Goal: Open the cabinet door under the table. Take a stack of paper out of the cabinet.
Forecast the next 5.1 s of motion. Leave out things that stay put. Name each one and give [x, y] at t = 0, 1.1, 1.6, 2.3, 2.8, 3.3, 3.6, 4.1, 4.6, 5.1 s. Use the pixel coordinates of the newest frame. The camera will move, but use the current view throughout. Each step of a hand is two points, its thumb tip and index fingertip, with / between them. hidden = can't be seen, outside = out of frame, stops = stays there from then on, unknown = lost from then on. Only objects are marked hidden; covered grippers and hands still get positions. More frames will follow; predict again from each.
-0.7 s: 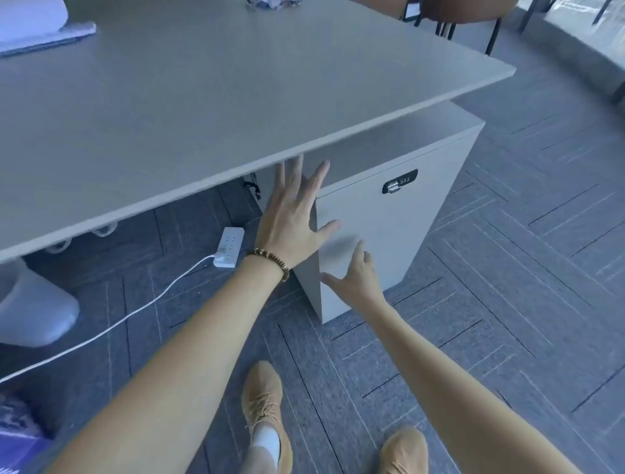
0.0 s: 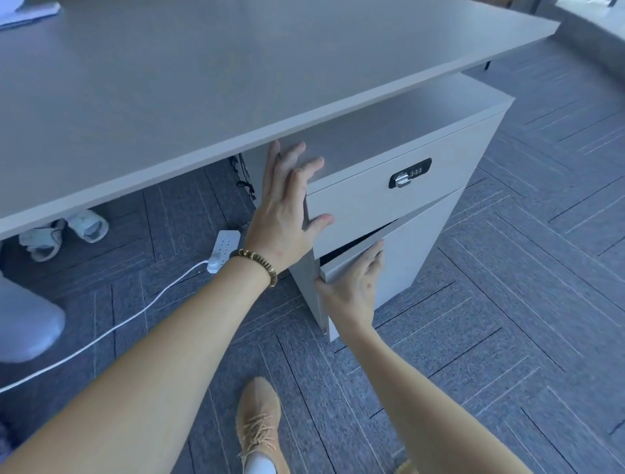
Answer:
grey cabinet door: [391, 262] [487, 292] [499, 280] [481, 260] stops
stack of white paper: hidden [343, 262] [343, 262] [343, 262] [343, 262] [343, 262] [345, 260] [363, 274] [377, 307] [419, 313]
left hand: [331, 214]/[315, 162] [333, 216]/[309, 160] [333, 215]/[315, 165] [400, 337]/[380, 316] [356, 298]/[352, 305] [338, 283]/[327, 293] [331, 290]/[319, 295] [348, 307]/[330, 309] [357, 316]/[366, 324] [403, 343]/[394, 340]
right hand: [314, 275]/[379, 240] [574, 372]/[553, 344] [606, 317]/[622, 318] [520, 332]/[522, 299] [391, 290]/[402, 280] [373, 276]/[384, 269] [378, 274]/[385, 280] [394, 293]/[403, 299] [389, 304]/[389, 314] [435, 307]/[428, 304]

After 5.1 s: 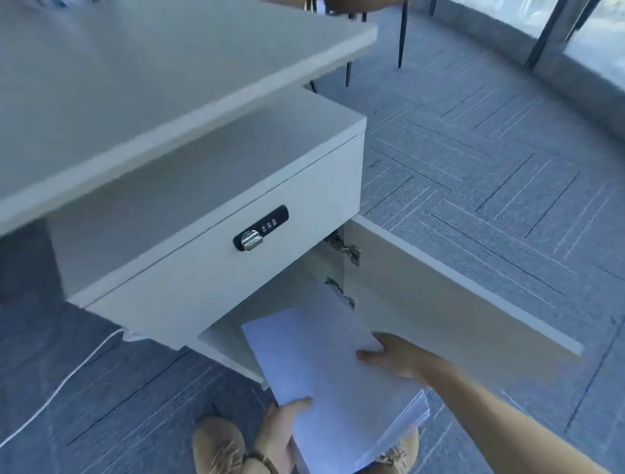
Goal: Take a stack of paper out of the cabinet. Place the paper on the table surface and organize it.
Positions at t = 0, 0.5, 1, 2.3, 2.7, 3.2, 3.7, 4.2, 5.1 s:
stack of white paper: [332, 376] outside hidden hidden hidden hidden outside [56, 5] [87, 22]
left hand: [323, 414]/[318, 405] outside unknown
right hand: [356, 355]/[353, 349] outside unknown

